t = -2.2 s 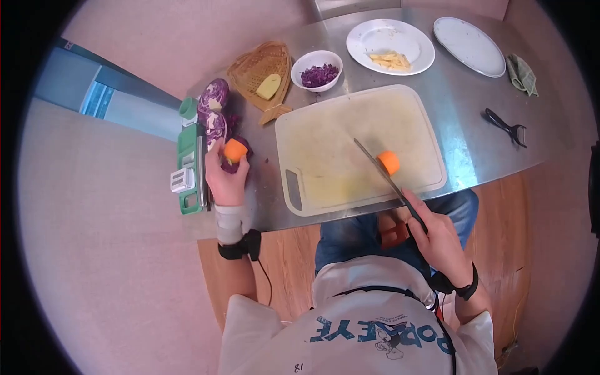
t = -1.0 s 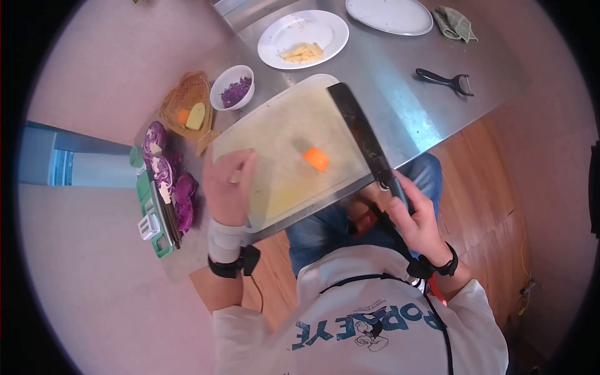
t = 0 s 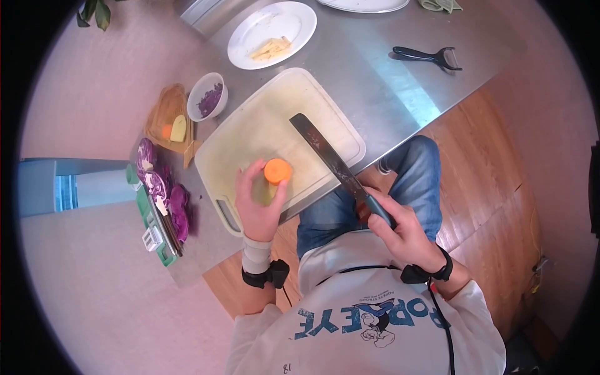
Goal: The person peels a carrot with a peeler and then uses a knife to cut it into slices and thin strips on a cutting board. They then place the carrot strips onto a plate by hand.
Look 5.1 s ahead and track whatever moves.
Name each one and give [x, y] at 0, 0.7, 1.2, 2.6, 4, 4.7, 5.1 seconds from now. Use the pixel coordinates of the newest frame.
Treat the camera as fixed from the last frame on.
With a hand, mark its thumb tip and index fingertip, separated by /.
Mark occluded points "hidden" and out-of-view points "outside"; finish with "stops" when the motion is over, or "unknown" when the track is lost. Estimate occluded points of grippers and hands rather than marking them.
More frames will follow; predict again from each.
black kitchen knife: [341, 171] [308, 167] [324, 168] [349, 168] [340, 162] [307, 173] [300, 176]
thick carrot chunk: [277, 171] [258, 179] [260, 181] [270, 162] [284, 164] stops
left hand: [281, 183]/[263, 162] [249, 192]/[247, 164] [249, 196]/[245, 166] [278, 174]/[260, 155] [293, 176]/[275, 152] [293, 180]/[273, 167] [294, 180]/[274, 167]
right hand: [369, 218]/[362, 186] [338, 216]/[328, 184] [358, 222]/[346, 188] [389, 209]/[372, 180] [373, 206]/[359, 176] [351, 207]/[321, 174] [347, 207]/[310, 175]

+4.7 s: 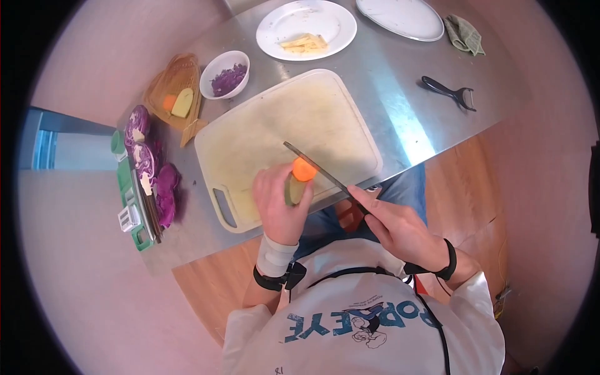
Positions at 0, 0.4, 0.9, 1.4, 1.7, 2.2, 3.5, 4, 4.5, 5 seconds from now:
black kitchen knife: [333, 180] [323, 181] [323, 180] [322, 178] [315, 175] [313, 173] [353, 152] [344, 158] [352, 164] [360, 166]
thick carrot chunk: [304, 169] [304, 168] [304, 167] [304, 167] [303, 166] [304, 167] [310, 159] [302, 173] [309, 172] [318, 164]
small carrot half piece: hidden hidden hidden hidden hidden hidden [306, 173] [222, 163] stops
left hand: [308, 183]/[292, 166] [308, 183]/[294, 166] [307, 184]/[293, 168] [306, 185]/[293, 168] [307, 184]/[293, 167] [305, 185]/[293, 170] [320, 163]/[302, 137] [235, 166]/[214, 148] [305, 182]/[304, 159] [316, 175]/[311, 155]
right hand: [367, 220]/[351, 184] [363, 219]/[341, 183] [365, 216]/[338, 181] [369, 216]/[337, 180] [364, 214]/[332, 175] [359, 207]/[325, 169] [378, 200]/[367, 163] [375, 198]/[359, 162] [378, 202]/[367, 166] [384, 204]/[375, 168]

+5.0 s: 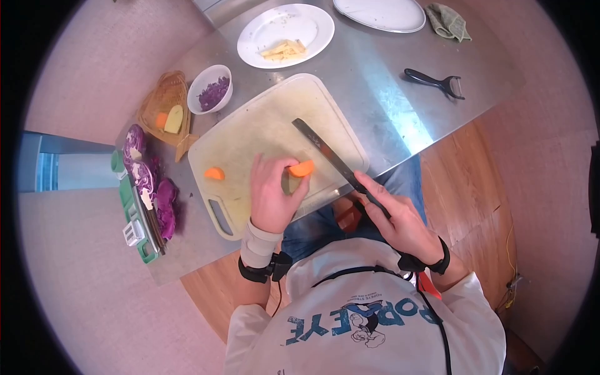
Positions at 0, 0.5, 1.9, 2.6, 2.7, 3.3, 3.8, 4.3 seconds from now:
black kitchen knife: [342, 168] [339, 172] [338, 194] [337, 194] [337, 194] [345, 187] [344, 189] [354, 180]
thick carrot chunk: [302, 169] [285, 160] [294, 164] [292, 162] [291, 163] [297, 166] stops
left hand: [303, 179]/[296, 161] [275, 166]/[282, 151] [275, 160]/[279, 152] [287, 165]/[283, 156] [285, 164]/[283, 157] [269, 177]/[269, 174] [292, 176]/[288, 168] [306, 243]/[305, 237]
right hand: [370, 204]/[357, 169] [366, 212]/[357, 172] [355, 213]/[340, 187] [351, 217]/[338, 189] [350, 217]/[337, 189] [357, 215]/[349, 183] [356, 221]/[349, 188] [367, 215]/[360, 182]

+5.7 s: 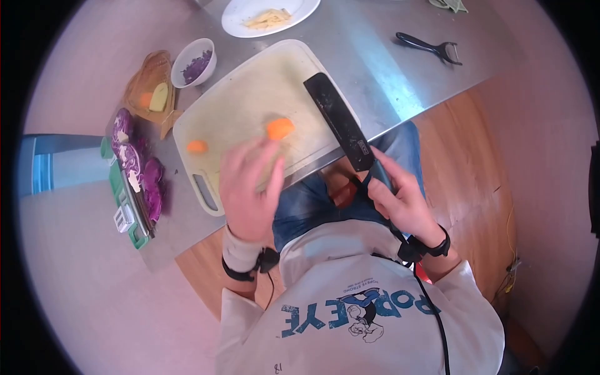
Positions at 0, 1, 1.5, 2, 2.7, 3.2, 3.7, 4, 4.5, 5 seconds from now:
black kitchen knife: [353, 142] [338, 144] [330, 150] [339, 143] [322, 162] [321, 160] [327, 151] stops
thick carrot chunk: [279, 128] [287, 138] [264, 135] [281, 138] [284, 144] [284, 144] [291, 143] [299, 150] [282, 162] [277, 155]
left hand: [281, 164]/[278, 146] [291, 151]/[281, 132] [246, 141]/[257, 125] [279, 150]/[277, 131] [291, 159]/[270, 136] [291, 157]/[272, 135] [294, 161]/[283, 138] [292, 163]/[287, 141] [287, 170]/[273, 154] [284, 168]/[254, 142]
right hand: [370, 181]/[362, 147] [361, 187]/[354, 146] [358, 198]/[346, 159] [363, 188]/[355, 150] [355, 203]/[339, 167] [352, 200]/[338, 164] [357, 195]/[344, 157] stops

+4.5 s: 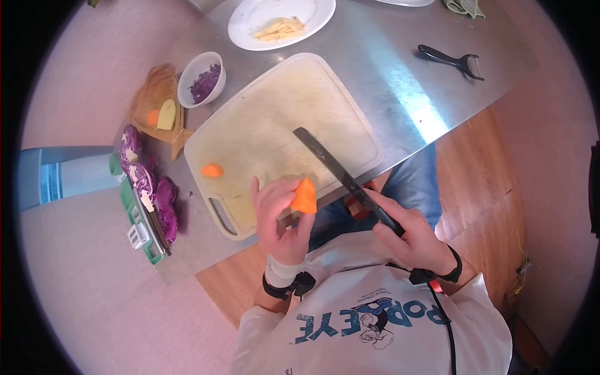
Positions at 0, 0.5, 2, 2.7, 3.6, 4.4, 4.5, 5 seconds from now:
black kitchen knife: [346, 179] [347, 183] [328, 190] [327, 187] stops
thick carrot chunk: [304, 197] [299, 189] [306, 170] stops
left hand: [309, 203]/[296, 193] [306, 202]/[274, 176] [313, 185]/[296, 168] [312, 186]/[298, 169] [311, 187]/[300, 175] [306, 189]/[299, 179] [307, 189]/[300, 179] [312, 189]/[302, 179]
right hand: [375, 228]/[366, 186] [377, 230]/[367, 190] [367, 233]/[349, 200] [373, 235]/[343, 198] [376, 233]/[341, 196] [383, 237]/[344, 195] [382, 237]/[343, 193] [380, 234]/[340, 190]

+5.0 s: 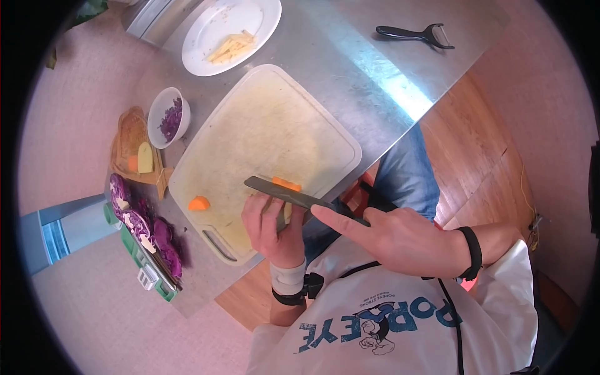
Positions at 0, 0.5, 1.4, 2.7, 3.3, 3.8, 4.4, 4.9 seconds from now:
black kitchen knife: [307, 201] [310, 202] [305, 197] [307, 205] [307, 205] [301, 202] [296, 200] [295, 197]
right hand: [372, 238]/[319, 205] [375, 241]/[321, 207] [356, 240]/[320, 197] [366, 245]/[321, 216] [371, 244]/[319, 214] [362, 245]/[311, 210] [354, 246]/[306, 204] [358, 241]/[307, 201]

